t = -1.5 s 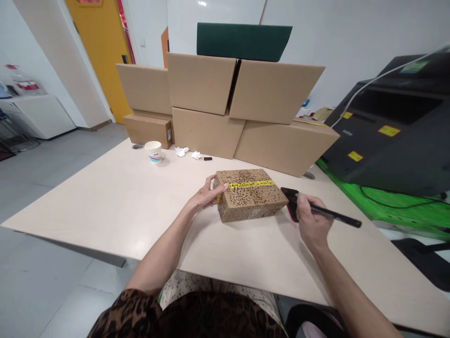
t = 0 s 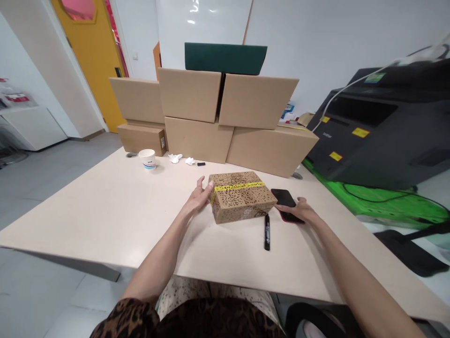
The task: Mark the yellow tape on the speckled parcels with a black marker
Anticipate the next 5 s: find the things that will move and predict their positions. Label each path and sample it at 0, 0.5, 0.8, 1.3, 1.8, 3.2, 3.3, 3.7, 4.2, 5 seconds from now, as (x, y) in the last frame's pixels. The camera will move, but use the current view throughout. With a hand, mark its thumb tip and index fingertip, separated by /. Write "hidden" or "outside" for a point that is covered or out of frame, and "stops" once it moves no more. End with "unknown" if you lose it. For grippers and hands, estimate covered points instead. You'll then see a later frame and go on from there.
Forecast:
smartphone with red case: (287, 205) (298, 208) (277, 218) (247, 221) (241, 212) (239, 210) (239, 210) (252, 213) (304, 212) (301, 214)
left hand: (213, 181)/(202, 176) (196, 172)/(189, 166) (223, 215)/(224, 204) (230, 228)/(221, 210) (229, 221)/(219, 204) (228, 219)/(217, 203) (227, 219)/(217, 203) (236, 223)/(226, 204) (221, 225)/(216, 209) (218, 227)/(212, 211)
right hand: (276, 204)/(296, 198) (298, 204)/(300, 202) (274, 211)/(273, 198) (244, 216)/(243, 204) (241, 209)/(237, 198) (243, 209)/(239, 199) (243, 209)/(240, 199) (258, 209)/(257, 200) (308, 208)/(312, 207) (306, 213)/(312, 210)

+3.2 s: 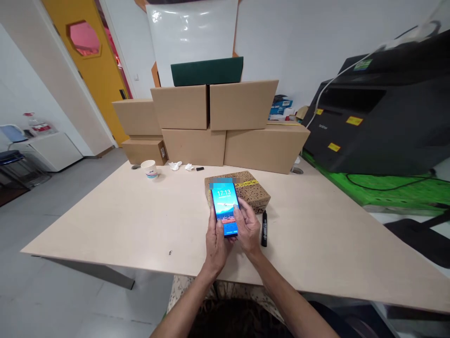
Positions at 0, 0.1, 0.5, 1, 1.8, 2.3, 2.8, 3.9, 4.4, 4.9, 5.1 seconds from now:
speckled cardboard parcel with yellow tape: (241, 190) (241, 190) (241, 190) (241, 190) (241, 190) (241, 190) (241, 190) (241, 190) (231, 182) (228, 186) (230, 185)
black marker: (264, 228) (264, 228) (264, 228) (264, 228) (264, 228) (264, 228) (264, 228) (282, 200) stops
smartphone with red case: (226, 208) (226, 209) (238, 209) (299, 207) (301, 210) stops
left hand: (221, 218)/(214, 204) (220, 219)/(214, 205) (228, 222)/(222, 204) (215, 224)/(213, 210) (214, 226)/(209, 213) (215, 226)/(211, 213) (216, 227)/(212, 213) (210, 220)/(206, 209) (197, 188)/(196, 180) unknown
right hand: (235, 208)/(234, 199) (236, 208)/(234, 199) (249, 207)/(252, 199) (306, 202)/(312, 202) (308, 209)/(315, 205) (306, 211)/(310, 210) (307, 212)/(311, 210) (275, 205)/(275, 204) (264, 184)/(260, 180) (257, 181)/(251, 180) (261, 181)/(252, 180)

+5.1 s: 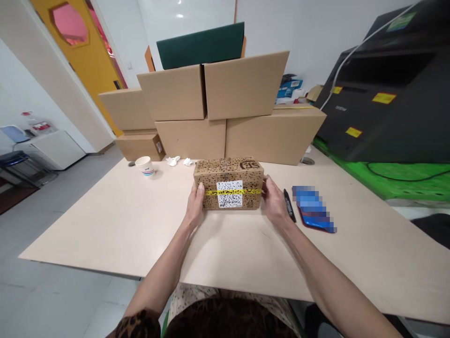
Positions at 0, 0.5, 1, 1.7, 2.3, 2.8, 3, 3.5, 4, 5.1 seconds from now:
speckled cardboard parcel with yellow tape: (229, 184) (230, 186) (228, 181) (230, 185) (232, 178) (239, 180) (243, 179) (247, 183) (240, 187) (237, 185)
left hand: (203, 183)/(205, 176) (184, 181)/(198, 174) (204, 189)/(201, 175) (198, 182)/(207, 180) (198, 189)/(211, 179) unknown
right hand: (266, 177)/(255, 175) (283, 174)/(263, 173) (280, 173)/(267, 173) (268, 178)/(262, 177) (250, 187)/(249, 187) (255, 186)/(250, 187) (259, 185)/(251, 186) (284, 176)/(268, 176) (266, 181)/(265, 180) (283, 177)/(275, 175)

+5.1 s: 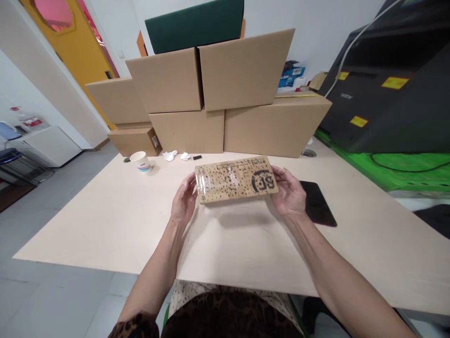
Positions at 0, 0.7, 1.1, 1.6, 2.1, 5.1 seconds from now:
speckled cardboard parcel with yellow tape: (236, 180) (232, 191) (234, 182) (233, 177) (233, 187) (262, 190)
left hand: (188, 180)/(195, 174) (199, 182)/(199, 177) (200, 187)/(199, 173) (201, 181)/(207, 177) (197, 181)/(204, 176) (218, 194)/(229, 198)
right hand: (285, 170)/(275, 169) (272, 175)/(269, 173) (284, 169)/(276, 167) (274, 172)/(270, 172) (280, 170)/(272, 172) unknown

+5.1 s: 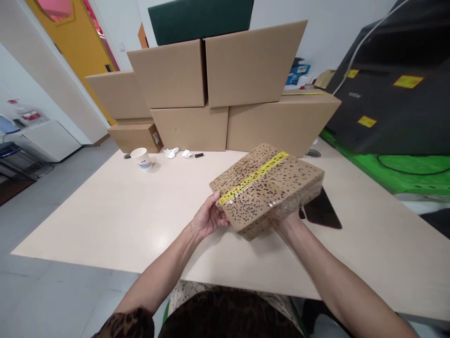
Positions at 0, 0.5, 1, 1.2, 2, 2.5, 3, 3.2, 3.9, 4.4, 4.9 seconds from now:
speckled cardboard parcel with yellow tape: (266, 190) (239, 178) (235, 163) (232, 162) (245, 168) (247, 167) (244, 168) (241, 165) (224, 167) (221, 165) (229, 166)
left hand: (221, 193)/(232, 197) (208, 183)/(207, 185) (202, 185)/(200, 171) (202, 186)/(198, 170) (216, 196)/(207, 171) (213, 196)/(203, 172) (210, 193)/(193, 169) (209, 193)/(192, 169) (199, 198)/(181, 168) (214, 192)/(197, 167) (207, 192)/(188, 166)

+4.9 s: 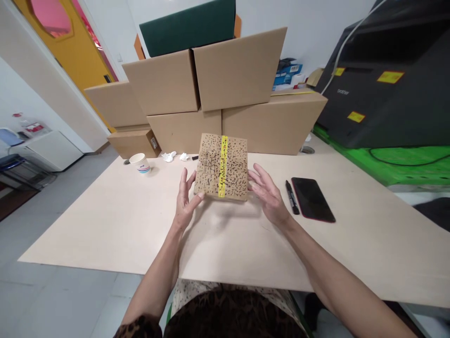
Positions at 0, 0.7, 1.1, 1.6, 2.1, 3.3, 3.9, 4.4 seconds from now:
speckled cardboard parcel with yellow tape: (222, 167) (219, 175) (224, 167) (231, 163) (232, 167) (221, 182) (226, 177) (234, 181)
left hand: (202, 193)/(184, 168) (188, 189)/(183, 165) (203, 195)/(197, 168) (213, 195)/(214, 180) (213, 195)/(202, 174) (202, 184)/(203, 181) (189, 184)/(194, 174) (210, 192)/(215, 179)
right hand: (252, 184)/(252, 165) (272, 175)/(262, 162) (266, 182)/(264, 164) (257, 187)/(264, 159) (263, 183)/(265, 159) (250, 180)/(249, 177) (246, 182)/(245, 182) (245, 191)/(243, 186)

